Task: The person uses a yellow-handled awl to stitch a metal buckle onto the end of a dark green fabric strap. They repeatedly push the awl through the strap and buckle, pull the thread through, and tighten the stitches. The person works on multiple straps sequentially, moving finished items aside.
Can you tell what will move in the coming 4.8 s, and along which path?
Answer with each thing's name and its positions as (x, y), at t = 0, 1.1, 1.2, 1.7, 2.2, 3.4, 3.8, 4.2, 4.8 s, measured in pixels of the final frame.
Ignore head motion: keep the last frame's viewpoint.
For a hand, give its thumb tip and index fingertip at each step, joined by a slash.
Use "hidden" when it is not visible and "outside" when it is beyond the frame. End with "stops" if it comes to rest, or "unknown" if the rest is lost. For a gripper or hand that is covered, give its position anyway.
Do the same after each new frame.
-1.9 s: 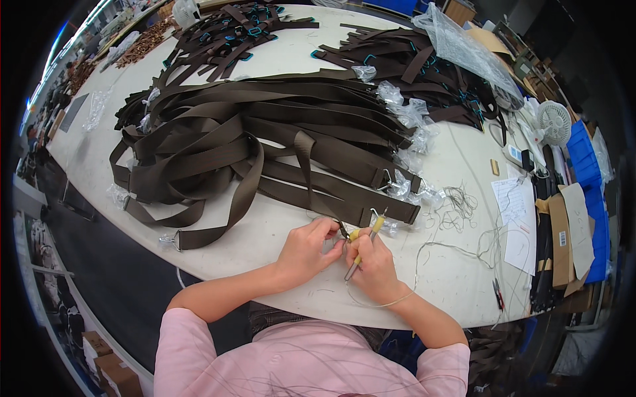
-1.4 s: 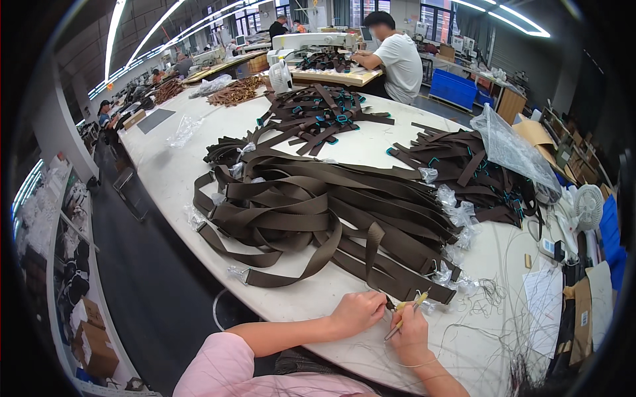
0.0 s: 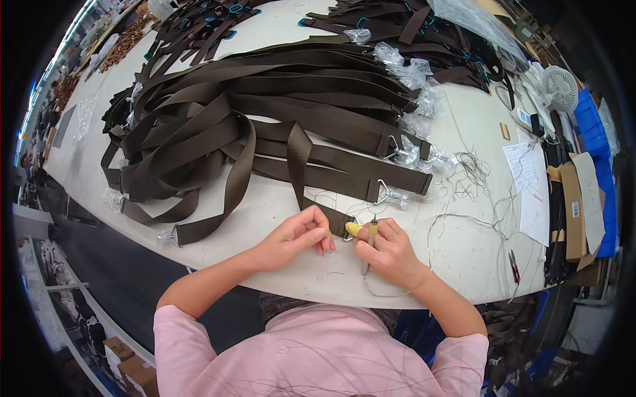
yellow-handled awl: (370, 244) (421, 224) (431, 223) (392, 221) (386, 224) (386, 222) (384, 223) (382, 225) (402, 214)
dark green strap with metal hook: (297, 175) (309, 175) (310, 176) (310, 172) (310, 175) (313, 167) stops
left hand: (325, 233)/(326, 236) (336, 230)/(355, 211) (337, 236)/(354, 222) (338, 233)/(336, 228) (341, 227)/(337, 225) stops
right hand: (362, 251)/(361, 247) (401, 235)/(400, 216) (450, 218)/(408, 213) (386, 196)/(373, 229) (376, 200)/(367, 231) (380, 197)/(367, 229) (375, 199)/(363, 229) (372, 200)/(363, 230) (401, 188)/(388, 218)

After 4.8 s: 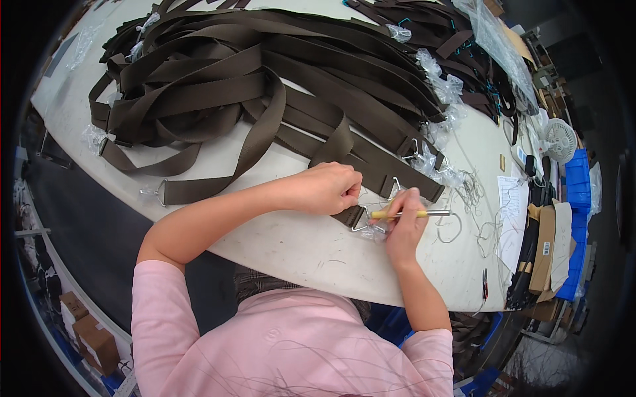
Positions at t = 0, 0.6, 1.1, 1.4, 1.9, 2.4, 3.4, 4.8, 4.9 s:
yellow-handled awl: (409, 214) (403, 209) (433, 217) (406, 216) (397, 213) (396, 212) (415, 220) (425, 236) (450, 244)
dark green strap with metal hook: (336, 147) (334, 147) (330, 148) (332, 147) (331, 147) (330, 148) (338, 139) (326, 162) (328, 158)
left hand: (353, 202)/(345, 200) (352, 203)/(345, 200) (357, 205)/(354, 197) (357, 203)/(353, 198) (357, 201)/(352, 200) (358, 200)/(352, 198) (332, 187)/(347, 171) (354, 226)/(359, 223) (355, 223)/(358, 218)
right hand: (415, 189)/(395, 215) (406, 184)/(385, 208) (447, 196)/(420, 216) (414, 193)/(390, 214) (398, 191)/(376, 210) (398, 190)/(377, 209) (395, 214)/(402, 212) (400, 230)/(414, 216) (441, 252)/(434, 219)

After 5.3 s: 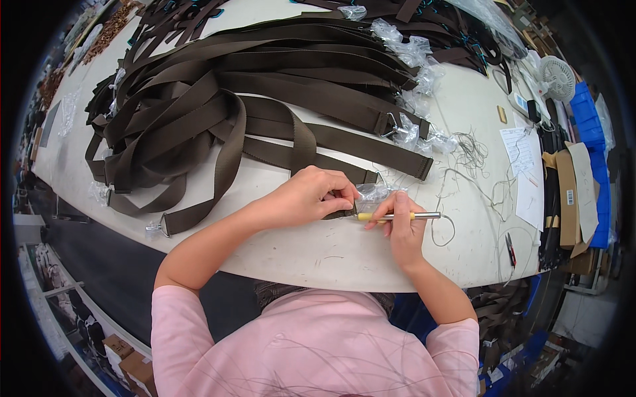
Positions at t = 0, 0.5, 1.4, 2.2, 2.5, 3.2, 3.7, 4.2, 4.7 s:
yellow-handled awl: (397, 216) (395, 216) (399, 208) (392, 198) (396, 197) (385, 200) (394, 197) (386, 198) (390, 207)
left hand: (348, 206)/(347, 203) (349, 204)/(351, 198) (321, 224)/(328, 213) (332, 212)/(327, 204) (331, 212)/(328, 206) (327, 211)/(325, 204) (323, 213)/(321, 204) (324, 214)/(321, 204) (305, 226)/(308, 219)
right hand: (403, 192)/(377, 217) (393, 193)/(374, 218) (409, 181)/(383, 209) (393, 172)/(373, 200) (400, 172)/(376, 198) (380, 177)/(363, 199) (395, 173)/(374, 197) (382, 175)/(363, 198) (391, 180)/(370, 206)

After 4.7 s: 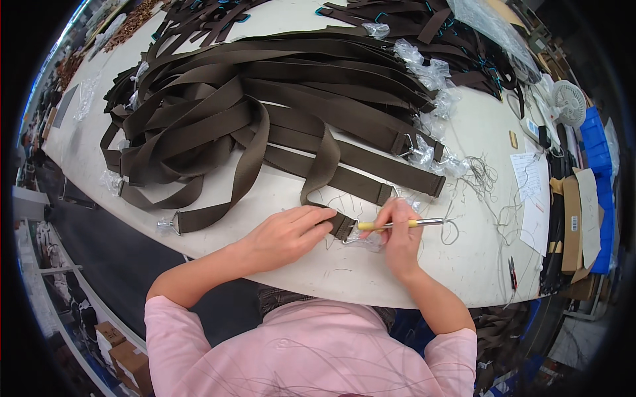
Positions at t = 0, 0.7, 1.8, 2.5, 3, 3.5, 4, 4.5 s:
yellow-handled awl: (400, 224) (395, 220) (388, 221) (410, 209) (399, 207) (392, 207) (391, 207) (416, 211)
left hand: (317, 237)/(320, 230) (318, 228)/(325, 222) (321, 230)/(326, 228) (327, 225)/(332, 213) (330, 225)/(338, 216) (332, 222)/(338, 218) (332, 221)/(339, 217) (304, 210)/(326, 207)
right hand: (404, 198)/(382, 223) (397, 195)/(379, 224) (382, 198)/(371, 226) (416, 181)/(397, 211) (399, 181)/(383, 212) (385, 184)/(371, 212) (383, 185)/(370, 211) (421, 194)/(401, 206)

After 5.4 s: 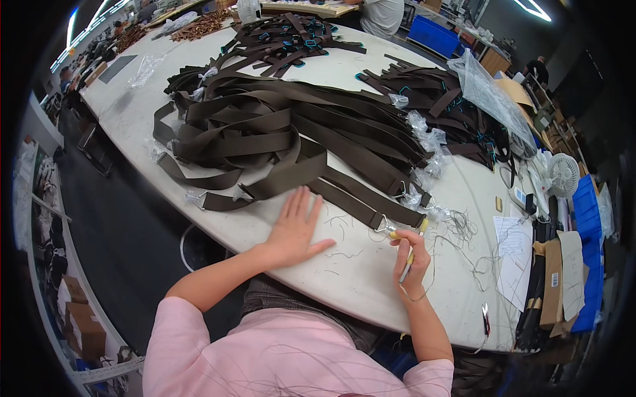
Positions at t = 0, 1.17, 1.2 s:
yellow-handled awl: (412, 251) (423, 271) (416, 272)
dark green strap with metal hook: (343, 200) (319, 239) (315, 244)
dark green strap with slider buckle: (373, 199) (356, 226) (348, 234)
left hand: (330, 243)/(318, 198) (327, 241)/(330, 236) (319, 247)/(322, 243)
right hand: (405, 238)/(400, 232) (389, 256)/(406, 250) (381, 263)/(399, 257)

